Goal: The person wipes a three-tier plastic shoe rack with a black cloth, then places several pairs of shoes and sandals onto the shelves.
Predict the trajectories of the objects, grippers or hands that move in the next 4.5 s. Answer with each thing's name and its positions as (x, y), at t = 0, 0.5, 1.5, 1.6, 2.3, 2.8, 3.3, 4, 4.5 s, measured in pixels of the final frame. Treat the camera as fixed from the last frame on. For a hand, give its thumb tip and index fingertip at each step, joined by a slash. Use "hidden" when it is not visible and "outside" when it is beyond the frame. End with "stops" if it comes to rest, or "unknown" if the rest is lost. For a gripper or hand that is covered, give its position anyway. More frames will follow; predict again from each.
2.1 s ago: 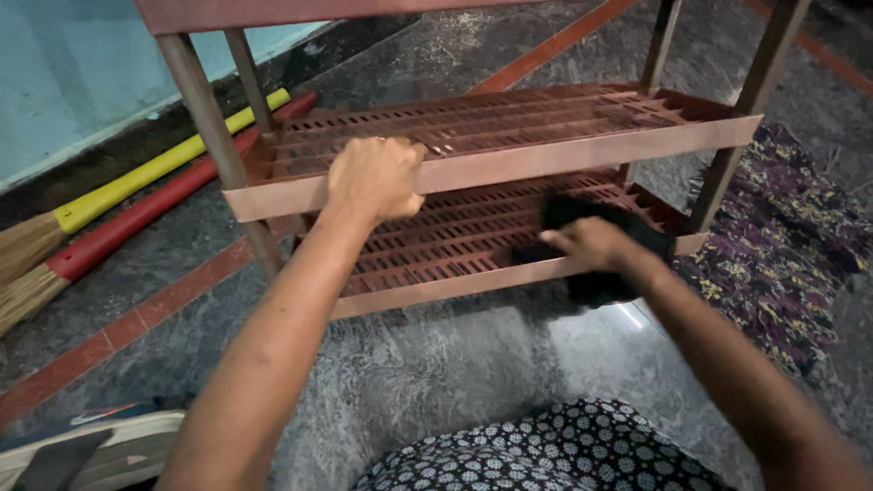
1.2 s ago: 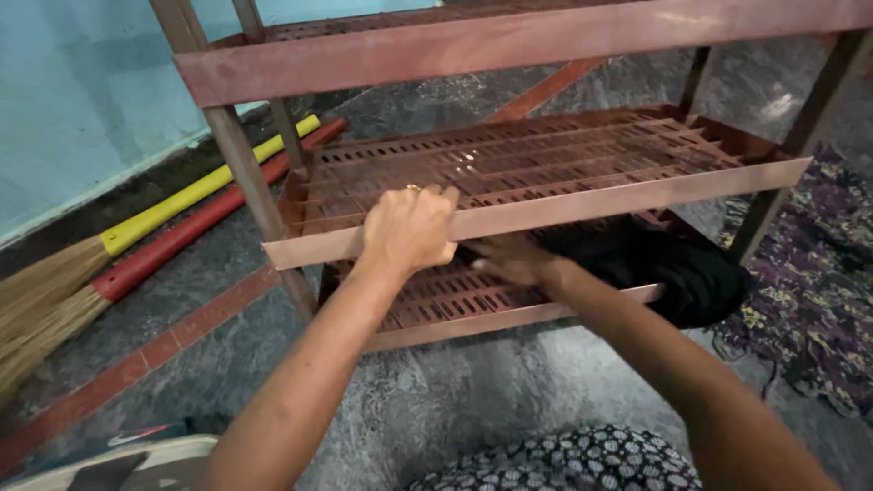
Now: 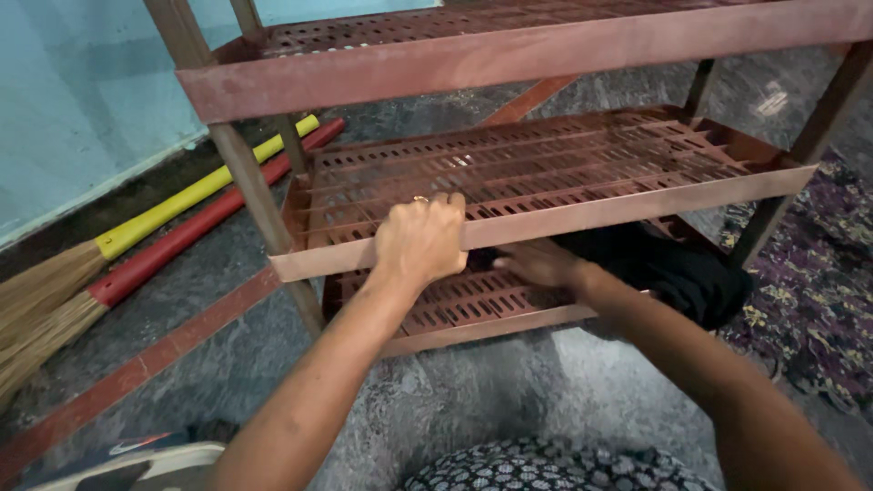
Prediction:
black cloth: (662, 270) (660, 283) (587, 298) (588, 291) (697, 291) (684, 296) (697, 276) (695, 289) (641, 352)
left hand: (449, 237)/(447, 213) (456, 245)/(448, 214) (456, 235)/(449, 207) (457, 234)/(448, 208) (508, 245)/(500, 191) (528, 224)/(522, 189) stops
right hand: (499, 264)/(486, 237) (633, 266)/(622, 241) (477, 327)/(495, 316) (512, 322)/(529, 310) (691, 337)/(691, 303) (518, 317)/(512, 288) (625, 290)/(642, 281) (698, 279)/(703, 259) (616, 291)/(611, 234)

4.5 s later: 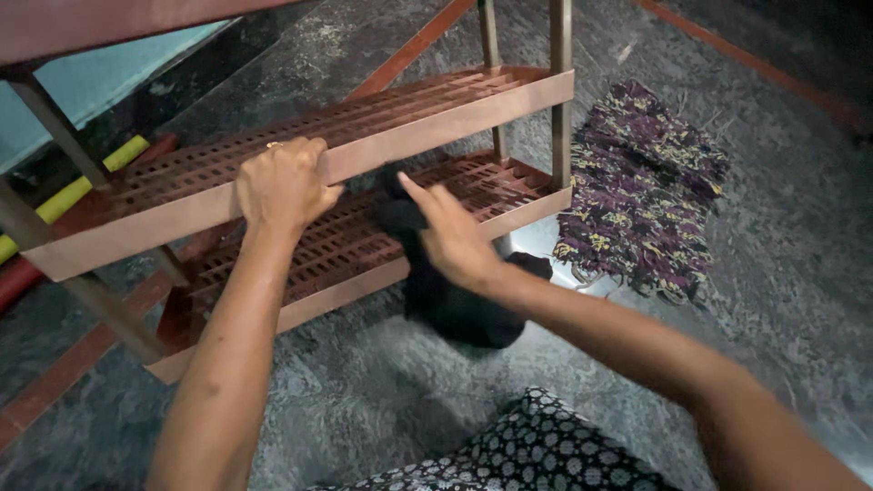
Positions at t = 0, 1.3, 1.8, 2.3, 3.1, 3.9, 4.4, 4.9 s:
black cloth: (457, 286) (476, 284) (475, 260) (483, 276) (480, 266) stops
right hand: (426, 235)/(407, 183) (450, 210)/(462, 218) (452, 189)/(445, 171) (408, 234)/(405, 207) (384, 218)/(390, 191) (442, 223)/(443, 217) (395, 213)/(407, 180) (399, 212)/(403, 180)

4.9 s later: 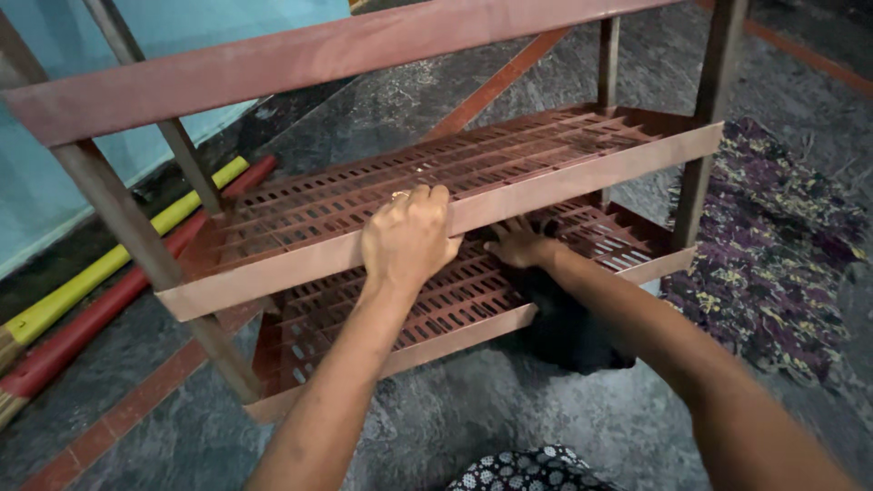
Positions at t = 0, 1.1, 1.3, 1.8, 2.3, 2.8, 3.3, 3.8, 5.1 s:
black cloth: (567, 311) (572, 307) (571, 306) (572, 300) (567, 308) (584, 314) (538, 343) (523, 355) (577, 300)
right hand: (489, 250)/(493, 215) (536, 266)/(546, 237) (530, 258)/(533, 227) (516, 232)/(528, 206) (577, 246)/(542, 246) (617, 250)/(636, 244) (469, 318)/(483, 301) (495, 357)/(488, 303) (549, 226)/(581, 218)

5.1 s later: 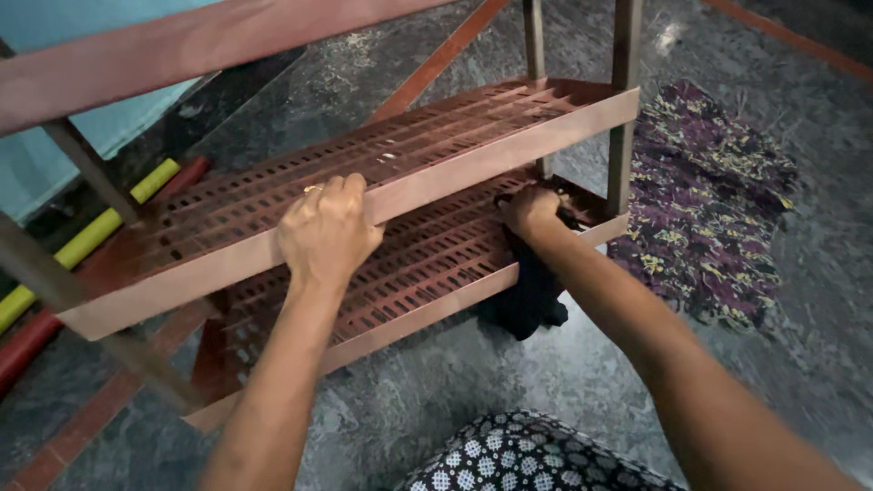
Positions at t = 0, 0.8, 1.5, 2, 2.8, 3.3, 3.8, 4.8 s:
left hand: (362, 212)/(353, 203) (433, 217)/(393, 158) (443, 181)/(435, 160) (445, 184)/(437, 159) (445, 183)/(440, 165) stops
right hand: (496, 205)/(527, 194) (522, 210)/(518, 181) (525, 197)/(534, 184) (520, 199)/(535, 170) (505, 214)/(478, 193) (513, 232)/(481, 227) (521, 233)/(539, 208) (536, 206)/(543, 195)

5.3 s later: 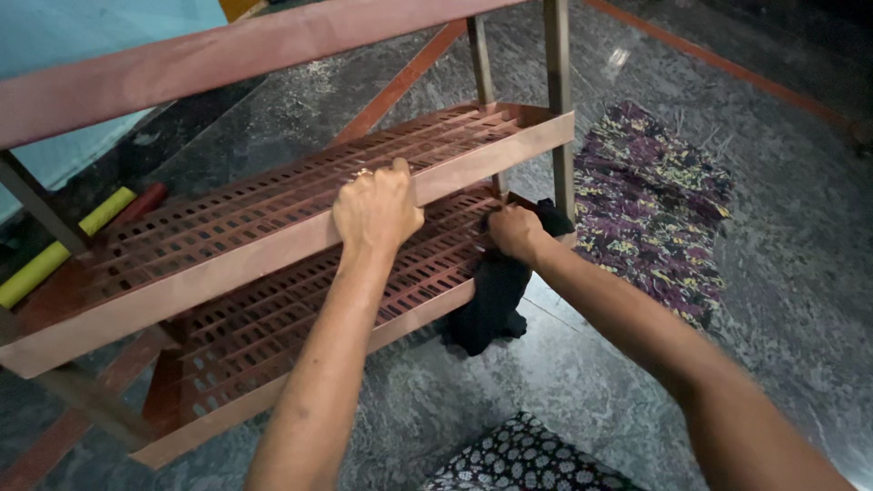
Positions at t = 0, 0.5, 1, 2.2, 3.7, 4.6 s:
black cloth: (498, 284) (496, 284) (450, 322) (444, 320) (536, 250) (550, 188)
right hand: (500, 230)/(503, 231) (513, 227)/(512, 220) (396, 294)/(398, 282) (410, 303)/(413, 286) (540, 187)/(560, 152) (539, 93)/(579, 74)

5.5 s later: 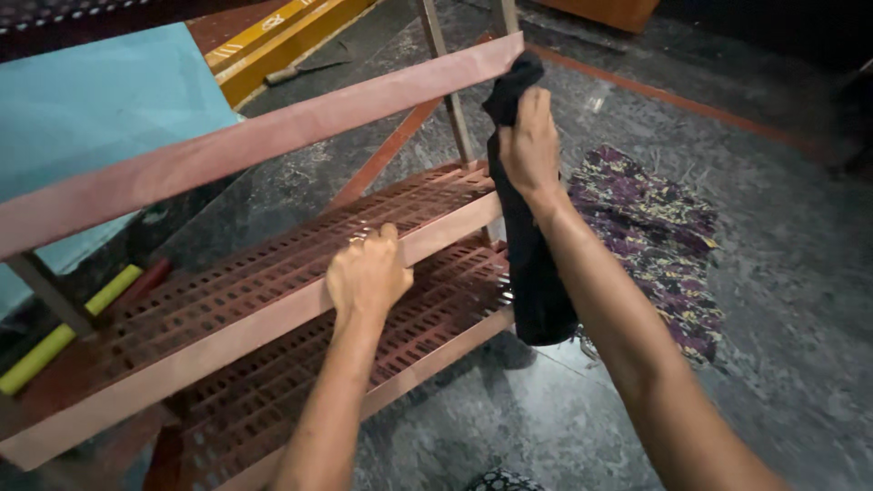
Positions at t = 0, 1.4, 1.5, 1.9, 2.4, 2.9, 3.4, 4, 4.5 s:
black cloth: (531, 218) (460, 277) (478, 271) (469, 284) (287, 402) (338, 374) (355, 381) (368, 369) (394, 392)
reddish-brown plastic shoe rack: (321, 262) (297, 280) (302, 279) (316, 282) (318, 281) (313, 290) (308, 292) (298, 281) (322, 283)
left hand: (395, 259)/(385, 245) (361, 282)/(345, 249) (312, 307)/(292, 277) (216, 367)/(162, 362) (191, 362)/(176, 335) (199, 371)/(159, 357) (234, 361)/(224, 335) (225, 348)/(224, 334) (256, 358)/(244, 333)
right hand: (510, 115)/(523, 91) (424, 250)/(426, 208) (446, 230)/(455, 185) (418, 231)/(435, 214) (197, 370)/(231, 326) (346, 309)/(326, 272) (347, 309)/(328, 284) (366, 292)/(344, 273) (380, 311)/(363, 283)

